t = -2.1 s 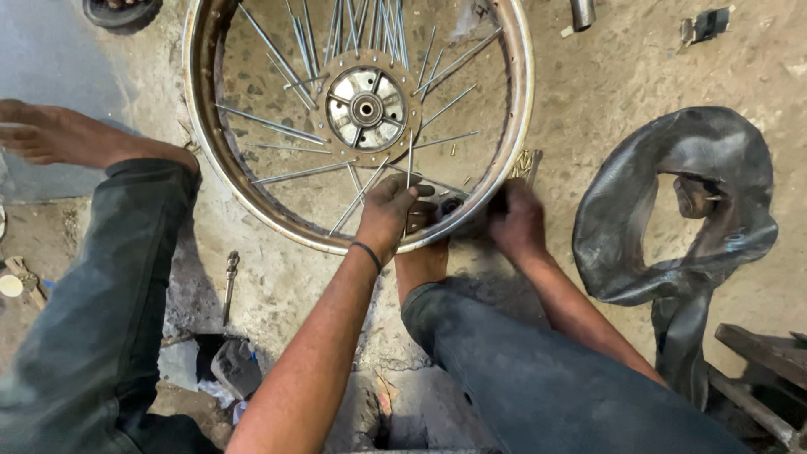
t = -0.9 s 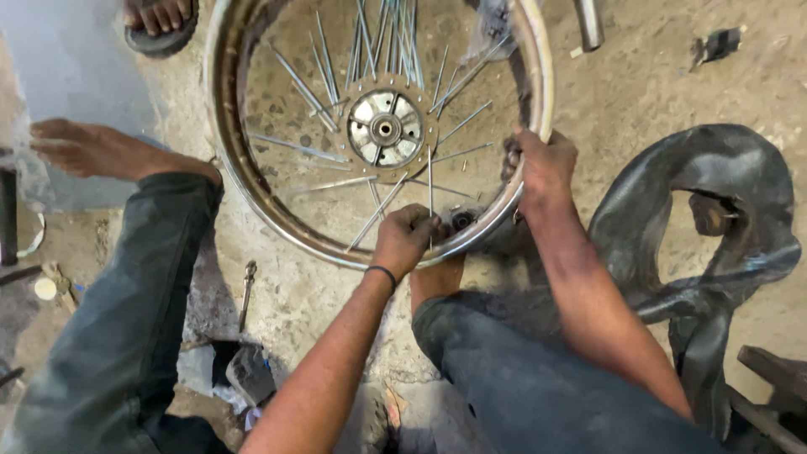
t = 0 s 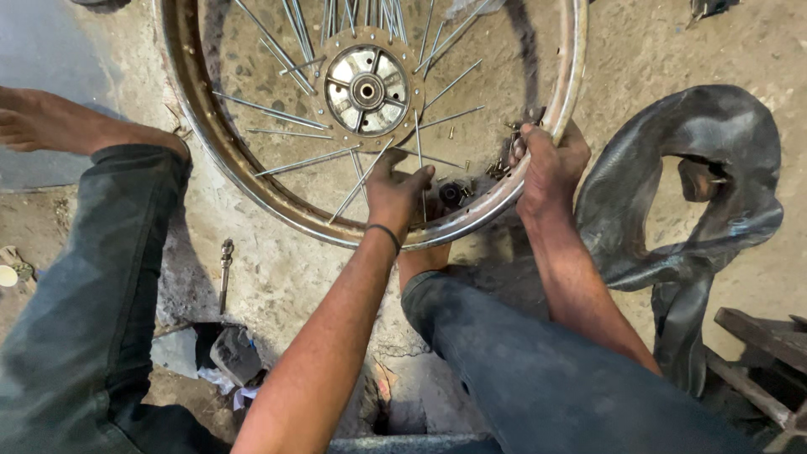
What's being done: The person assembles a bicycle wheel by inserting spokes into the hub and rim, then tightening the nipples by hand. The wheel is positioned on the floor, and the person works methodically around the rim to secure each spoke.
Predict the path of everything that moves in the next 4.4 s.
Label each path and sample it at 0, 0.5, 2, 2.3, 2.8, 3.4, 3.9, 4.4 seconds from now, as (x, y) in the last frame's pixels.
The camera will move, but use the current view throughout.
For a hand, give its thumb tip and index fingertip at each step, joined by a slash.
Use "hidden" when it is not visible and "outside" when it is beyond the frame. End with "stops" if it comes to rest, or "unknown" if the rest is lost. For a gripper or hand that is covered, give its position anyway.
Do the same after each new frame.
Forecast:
spoked metal wheel with hub: (371, 72) (375, 75) (390, 75) (390, 73) (388, 76) (381, 72) (383, 63) (370, 58)
left hand: (432, 170)/(408, 154) (421, 177)/(428, 167) (440, 180)/(439, 179) (437, 179)/(436, 178) (424, 206)/(416, 218) (422, 201)/(412, 208) (429, 195)/(422, 200) (437, 202)/(434, 170)
right hand: (527, 125)/(532, 122) (530, 121)/(534, 121) (536, 157)/(539, 154) (533, 151)/(534, 147) (529, 146)/(528, 146) (523, 113)/(522, 112) (525, 102)/(522, 102) (518, 158)/(511, 157)

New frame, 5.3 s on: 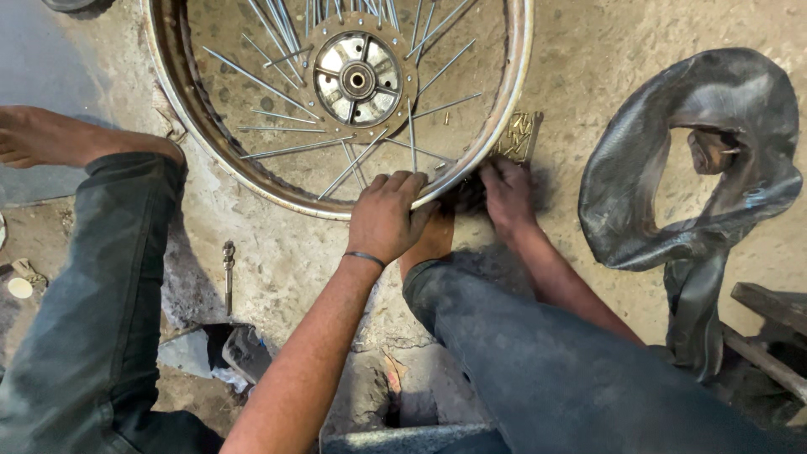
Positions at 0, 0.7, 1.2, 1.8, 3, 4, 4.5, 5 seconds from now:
spoked metal wheel with hub: (347, 66) (333, 58) (327, 63) (327, 65) (338, 67) (342, 69) stops
left hand: (431, 208)/(422, 183) (452, 126)/(450, 131) (452, 118)/(449, 122) (450, 124)/(447, 123) (393, 254)/(396, 250) (399, 233)/(400, 238) (399, 233)/(399, 239) (406, 234)/(399, 233)
right hand: (482, 163)/(473, 168) (476, 168)/(467, 178) (485, 191)/(489, 174) (484, 200)/(495, 187) (415, 228)/(415, 228) (408, 214)/(405, 220) (403, 215)/(404, 218) (424, 218)/(420, 224)

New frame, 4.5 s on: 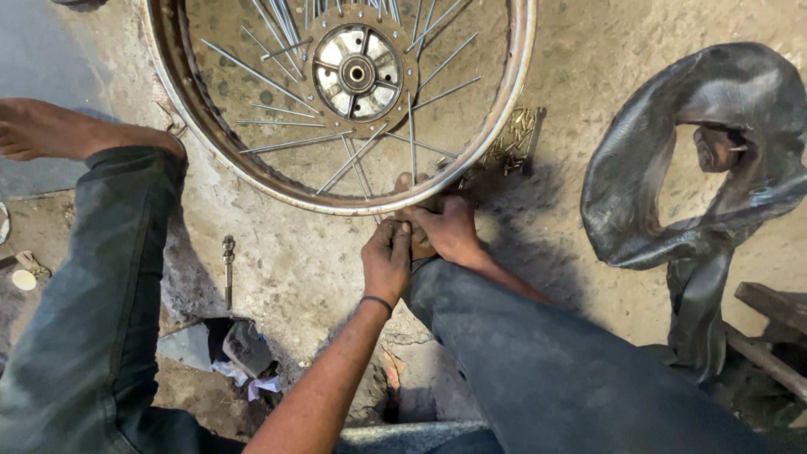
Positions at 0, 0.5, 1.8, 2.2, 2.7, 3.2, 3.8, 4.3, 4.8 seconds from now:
spoked metal wheel with hub: (347, 59) (353, 61) (344, 61) (342, 63) (343, 62) (340, 60) (342, 65) (348, 70) (328, 75)
left hand: (405, 227)/(405, 233) (413, 228)/(406, 227) (422, 211)/(415, 210) (420, 209)/(417, 211) (422, 208)/(413, 211) (421, 237)/(403, 194) (391, 229)/(388, 218) (413, 234)/(394, 223) (430, 49)/(430, 28)
right hand: (409, 209)/(410, 212) (430, 212)/(427, 218) (436, 209)/(437, 211) (434, 211)/(435, 216) (437, 210)/(438, 213) (485, 195)/(494, 155) (472, 203)/(468, 171) (444, 175)/(440, 136) (451, 92)/(449, 90)

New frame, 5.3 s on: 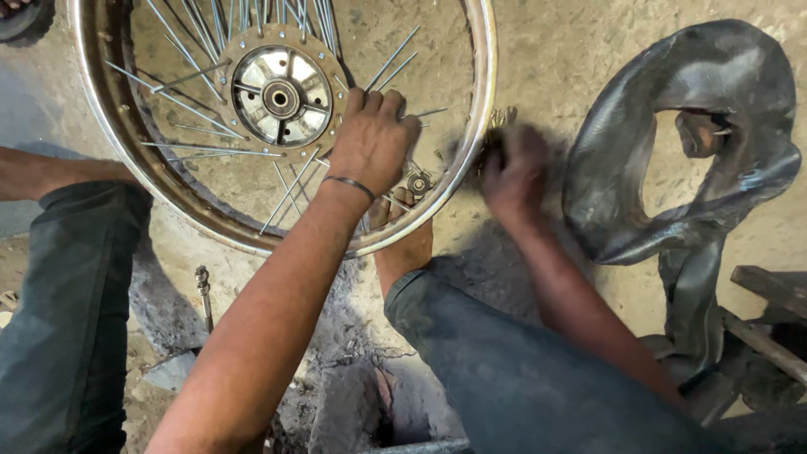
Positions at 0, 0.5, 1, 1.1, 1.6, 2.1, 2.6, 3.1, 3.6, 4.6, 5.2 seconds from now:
spoked metal wheel with hub: (282, 86) (280, 90) (287, 75) (290, 71) (289, 74) (288, 78) (291, 72) (285, 76) (283, 75) (280, 82) (274, 80)
left hand: (402, 135)/(406, 135) (416, 164)/(427, 169) (429, 159)/(441, 164) (431, 158)/(444, 160) (424, 159)/(438, 162) (431, 157)/(437, 156) (433, 157)/(435, 158) (439, 152)/(434, 152) (440, 117)/(459, 106) (435, 123)/(458, 111) (439, 120)/(448, 108)
right hand: (487, 139)/(494, 130) (483, 168)/(487, 158) (460, 169)/(455, 164) (459, 170)/(455, 167) (449, 173)/(449, 165) (460, 181)/(460, 167) (482, 155)/(484, 138) (504, 100)/(494, 96) (468, 124)/(472, 127) (478, 110)/(474, 109) (472, 112)/(468, 122)

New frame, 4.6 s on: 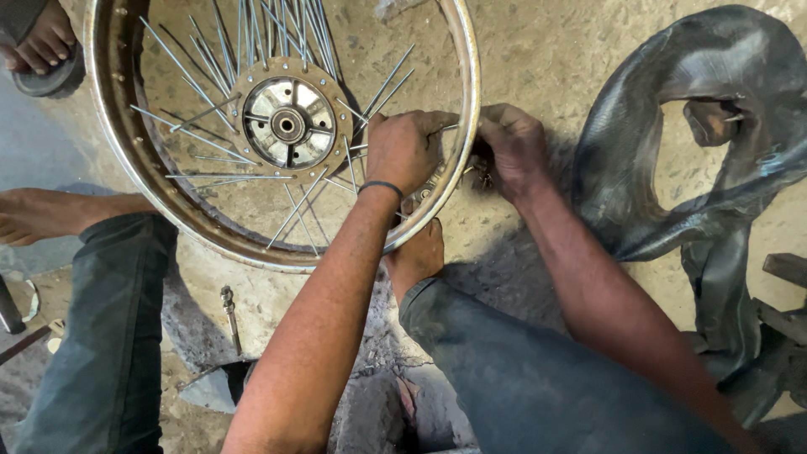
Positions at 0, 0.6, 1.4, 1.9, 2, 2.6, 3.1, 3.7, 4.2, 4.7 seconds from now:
spoked metal wheel with hub: (284, 108) (278, 108) (280, 105) (279, 106) (278, 108) (275, 101) (275, 101) (292, 84) (302, 98) (299, 94)
left hand: (434, 134)/(455, 121) (437, 131)/(446, 119) (440, 136)/(446, 117) (438, 134)/(449, 114) (437, 134)/(447, 113) (407, 131)/(404, 105) (349, 192)/(349, 179) (309, 190)/(308, 181) (225, 118)/(211, 109) (171, 29)/(185, 43)
right hand: (475, 119)/(471, 118) (469, 121)/(466, 131) (472, 117)/(462, 124) (470, 111)/(454, 121) (469, 111)/(455, 127) (430, 209)/(435, 162) (431, 210)/(429, 199) (453, 207)/(442, 194) (477, 98)/(484, 81) (457, 112)/(471, 78)

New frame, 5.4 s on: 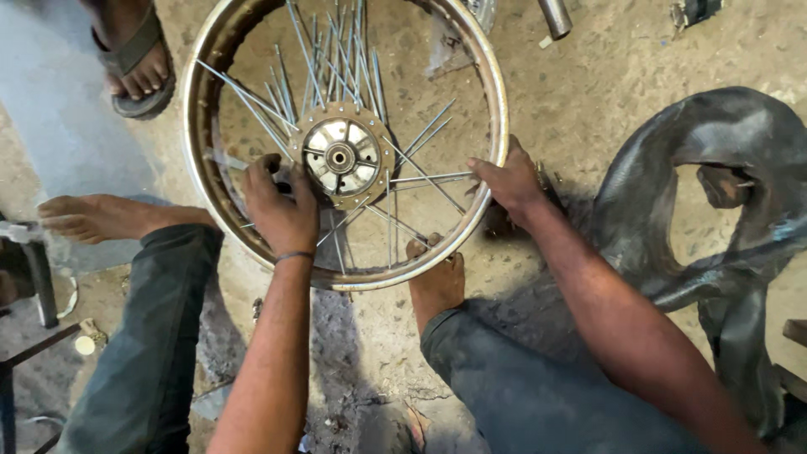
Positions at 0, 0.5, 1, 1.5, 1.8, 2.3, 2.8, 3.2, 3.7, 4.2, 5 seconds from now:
spoked metal wheel with hub: (344, 136) (355, 131) (356, 147) (355, 152) (349, 160) (347, 157) (335, 155) (336, 161) (330, 167) stops
left hand: (292, 168)/(274, 159) (414, 282)/(402, 252) (360, 293)/(369, 279) (412, 302)/(413, 280) (424, 275)/(410, 262) (430, 168)/(432, 165) (419, 157)/(420, 158) (453, 188)/(463, 185) (466, 185)/(471, 183) (463, 186)/(473, 188) (467, 191)/(466, 184)
right hand: (473, 164)/(485, 142) (479, 156)/(491, 138) (472, 212)/(479, 205) (469, 217)/(471, 222) (469, 217)/(475, 218) (497, 208)/(499, 218) (507, 197)/(504, 183) (511, 195)/(517, 190) (495, 193)/(489, 185) (491, 190)/(489, 191) (489, 215)/(486, 197)

